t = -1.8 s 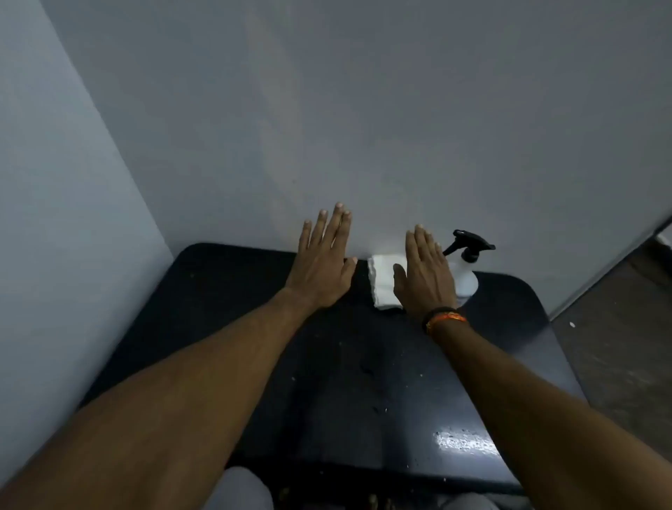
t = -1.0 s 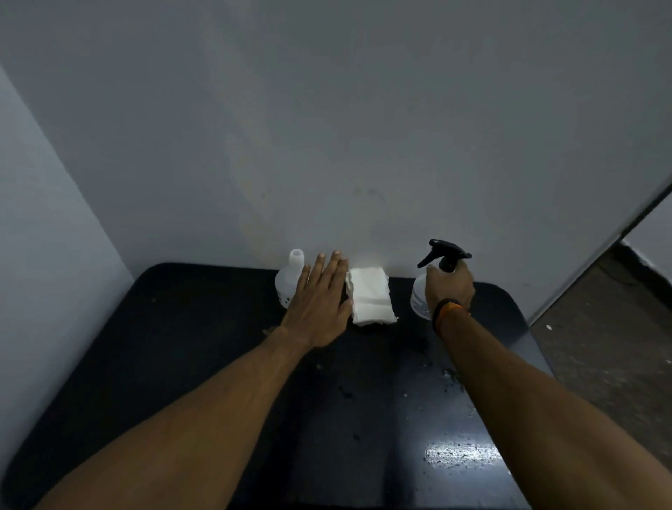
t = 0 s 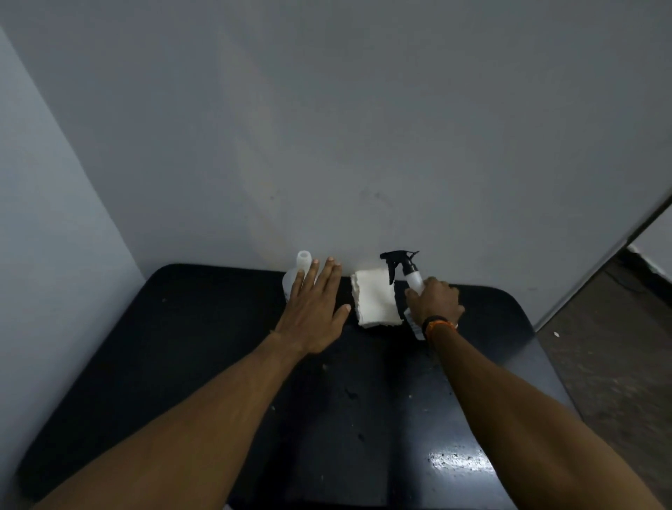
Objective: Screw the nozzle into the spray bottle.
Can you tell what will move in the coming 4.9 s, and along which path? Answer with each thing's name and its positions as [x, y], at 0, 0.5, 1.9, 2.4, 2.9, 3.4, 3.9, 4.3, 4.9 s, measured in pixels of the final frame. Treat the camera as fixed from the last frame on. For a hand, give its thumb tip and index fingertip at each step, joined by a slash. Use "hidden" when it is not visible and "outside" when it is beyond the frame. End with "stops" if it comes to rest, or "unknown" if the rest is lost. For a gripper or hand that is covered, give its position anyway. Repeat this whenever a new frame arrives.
black trigger spray nozzle: [400, 262] [369, 230] [393, 273] [398, 265] [407, 242] [403, 244] [398, 246] [453, 238] [492, 256]
translucent plastic bottle with lettering: [415, 311] [363, 322] [375, 339] [387, 333] [387, 311] [382, 312] [383, 323] [379, 337] [368, 339]
left hand: [348, 301]/[336, 260] [369, 338]/[351, 289] [389, 366]/[355, 309] [410, 354]/[368, 308] [402, 340]/[370, 282] [394, 342]/[368, 286] [392, 347]/[371, 294] [380, 368]/[372, 311] [363, 368]/[358, 320]
right hand: [411, 289]/[425, 291] [363, 273]/[382, 274] [378, 288]/[390, 289] [386, 283]/[392, 281] [406, 265]/[397, 265] [395, 266]/[399, 262] [388, 276]/[395, 267] [437, 261]/[437, 256] [475, 261]/[468, 262]

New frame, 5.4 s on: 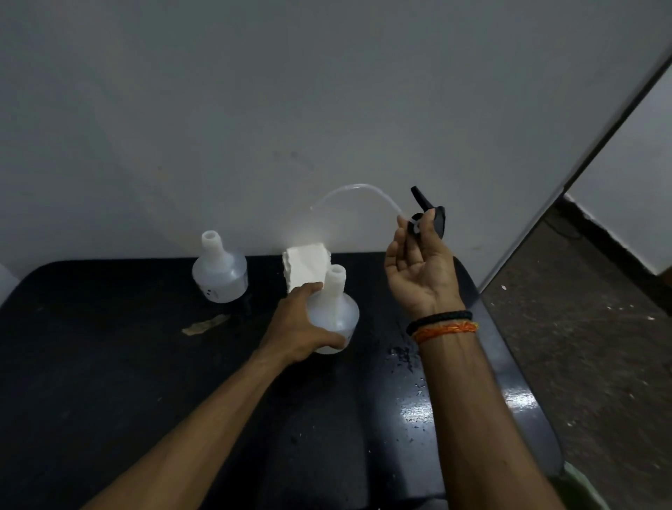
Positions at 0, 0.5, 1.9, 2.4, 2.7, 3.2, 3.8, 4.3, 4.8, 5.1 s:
black trigger spray nozzle: [430, 218] [466, 232] [347, 217] [336, 216] [353, 207] [332, 188] [231, 219] [252, 188] [264, 189] [259, 190]
translucent plastic bottle with lettering: [333, 314] [391, 269] [319, 277] stops
translucent plastic bottle with dots: [219, 272] [219, 272] [219, 272] [230, 274] [238, 307] [244, 317] [254, 313] [269, 305] [261, 303] [259, 301]
left hand: [347, 342]/[323, 288] [384, 295]/[361, 257] [246, 286]/[182, 275] [254, 282]/[212, 265] [258, 326]/[227, 294] [262, 340]/[226, 298] [273, 339]/[237, 282] [287, 331]/[264, 268] [271, 326]/[258, 265] [273, 323]/[254, 264]
right hand: [423, 212]/[404, 220] [455, 223]/[439, 231] [326, 226]/[321, 230] [313, 229]/[314, 231] [319, 218]/[326, 217] [300, 219]/[317, 207] [234, 268]/[239, 239] [262, 239]/[247, 219] [244, 240]/[249, 209] [245, 236]/[248, 212]

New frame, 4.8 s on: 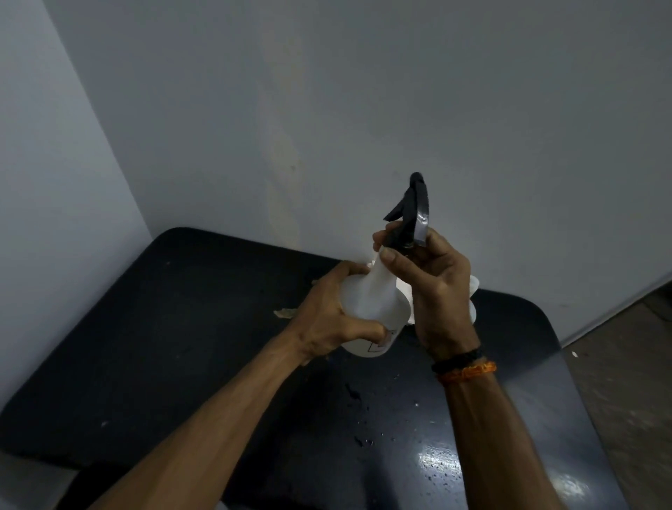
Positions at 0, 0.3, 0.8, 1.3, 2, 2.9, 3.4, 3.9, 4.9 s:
black trigger spray nozzle: [413, 211] [409, 211] [410, 209] [414, 222] [425, 216] [429, 216] [421, 214] stops
translucent plastic bottle with dots: [375, 309] [371, 306] [377, 306] [376, 302] [382, 300] stops
left hand: [390, 332]/[374, 274] [386, 330]/[370, 272] [393, 327]/[374, 269] [397, 326]/[372, 271] stops
right hand: [387, 252]/[391, 225] [389, 249]/[389, 227] [397, 245]/[389, 232] [387, 249]/[393, 241] [395, 249]/[414, 243] [406, 247]/[411, 235] [420, 244]/[415, 227] [408, 247]/[406, 230] [407, 246]/[398, 234]

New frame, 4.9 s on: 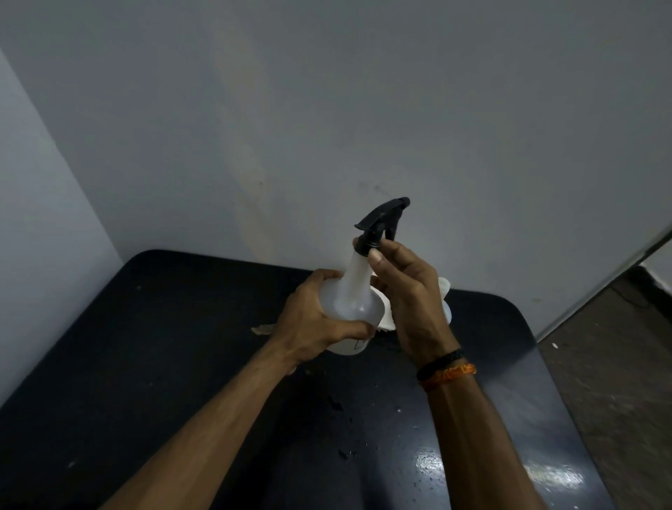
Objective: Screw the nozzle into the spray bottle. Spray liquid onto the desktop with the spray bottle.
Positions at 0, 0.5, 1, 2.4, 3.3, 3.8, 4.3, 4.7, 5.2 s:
black trigger spray nozzle: [380, 222] [394, 229] [398, 229] [421, 253] [402, 344] [399, 382] [446, 387] [455, 375] [470, 440]
translucent plastic bottle with dots: [353, 306] [358, 309] [361, 314] [378, 331] [445, 463] [462, 509] outside [500, 509] outside
left hand: [371, 330]/[347, 274] [381, 337]/[353, 277] [380, 342]/[360, 283] [396, 372]/[367, 306] [283, 373]/[281, 338] stops
right hand: [371, 254]/[363, 243] [369, 252]/[363, 248] [384, 252]/[365, 253] [378, 262]/[385, 243] [384, 356]/[388, 372] [386, 400]/[392, 416] [422, 396]/[441, 397] [426, 381]/[441, 382] [433, 451]/[457, 474]

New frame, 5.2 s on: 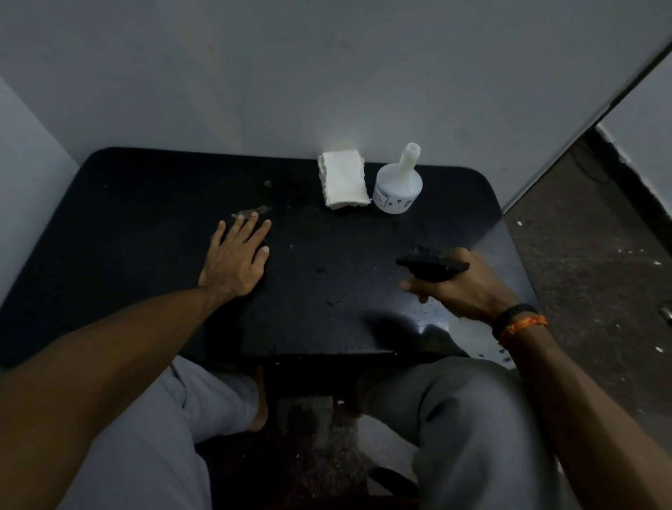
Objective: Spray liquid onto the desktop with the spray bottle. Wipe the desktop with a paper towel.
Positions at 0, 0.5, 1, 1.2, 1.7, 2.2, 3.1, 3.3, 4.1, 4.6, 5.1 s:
black trigger spray nozzle: [433, 266] [481, 278] [478, 263] [459, 253] [438, 291] [441, 178] [323, 126] [288, 102] [257, 102] stops
translucent plastic bottle with dots: [481, 340] [511, 370] [498, 353] [483, 340] [474, 367] [436, 274] [309, 191] [290, 167] [265, 161] stops
left hand: [264, 248]/[264, 220] [264, 248]/[264, 221] [263, 249]/[263, 223] [263, 248]/[263, 222] [263, 249]/[263, 223] [264, 248]/[263, 223] [335, 216]/[305, 173] [310, 188]/[278, 148] [282, 180]/[252, 145] [304, 216]/[303, 193] [323, 225]/[326, 200]
right hand: [402, 278]/[421, 293] [449, 284]/[465, 304] [448, 264]/[459, 274] [435, 258]/[446, 257] [419, 299]/[428, 306] [410, 186]/[417, 189] [301, 177]/[333, 126] [332, 187]/[345, 159] [348, 201]/[344, 193] [334, 205]/[339, 193] [341, 199]/[339, 198]

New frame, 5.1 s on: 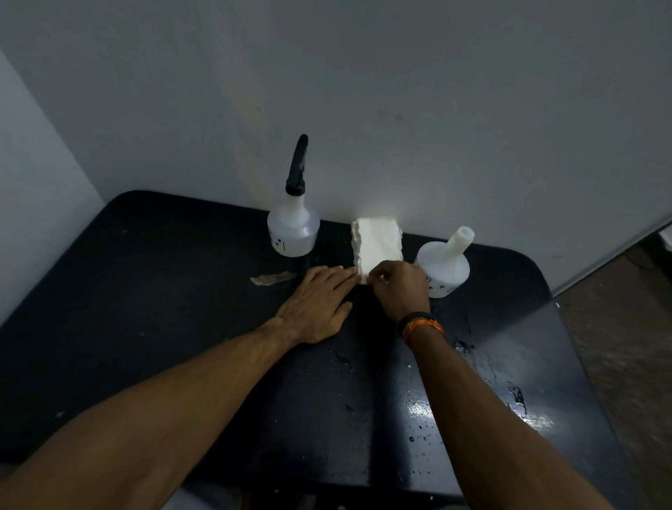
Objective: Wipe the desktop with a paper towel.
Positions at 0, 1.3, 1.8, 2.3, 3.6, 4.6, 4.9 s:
white paper towel sheet: [378, 247] [404, 264] [370, 349] [351, 343] [323, 367] [379, 309] [313, 336]
left hand: [351, 304]/[357, 273] [350, 301]/[360, 268] [276, 318]/[281, 280] [266, 336]/[269, 300] stops
right hand: [374, 276]/[372, 274] [424, 247]/[416, 241] [387, 317]/[378, 316] [363, 310]/[359, 288] [318, 369]/[325, 369] [345, 333]/[381, 309] [295, 380]/[315, 335]

